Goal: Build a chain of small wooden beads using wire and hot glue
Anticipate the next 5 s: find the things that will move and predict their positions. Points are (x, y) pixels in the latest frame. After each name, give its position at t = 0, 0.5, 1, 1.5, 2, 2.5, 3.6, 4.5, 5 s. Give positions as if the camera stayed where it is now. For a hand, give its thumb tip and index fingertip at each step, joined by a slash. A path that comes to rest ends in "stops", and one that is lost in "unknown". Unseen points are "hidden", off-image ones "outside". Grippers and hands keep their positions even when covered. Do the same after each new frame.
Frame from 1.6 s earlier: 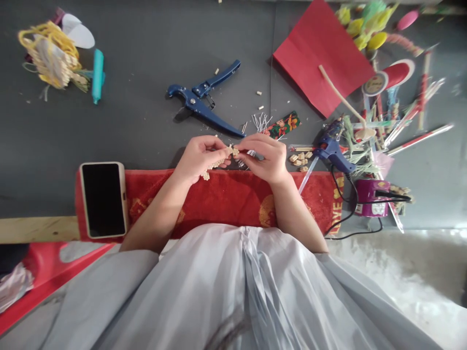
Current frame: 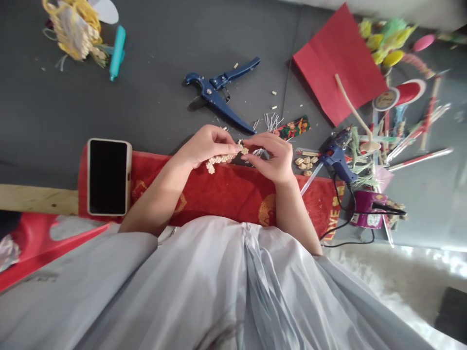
chain of small wooden beads: (225, 157) (222, 161) (222, 161) (221, 163) (239, 146) (254, 137) (256, 128) stops
left hand: (246, 150)/(236, 154) (241, 156)/(232, 161) (241, 157)/(232, 161) (239, 160)/(231, 164) (239, 119)/(237, 132) (234, 137)/(240, 121) (235, 140)/(238, 118) (236, 141)/(235, 122) (237, 143)/(235, 124)
right hand: (239, 158)/(241, 147) (236, 166)/(239, 155) (237, 166)/(242, 159) (231, 172)/(231, 155) (245, 161)/(248, 144) (262, 154)/(265, 135) (267, 145)/(273, 127) (268, 145)/(276, 134) (269, 144)/(276, 132)

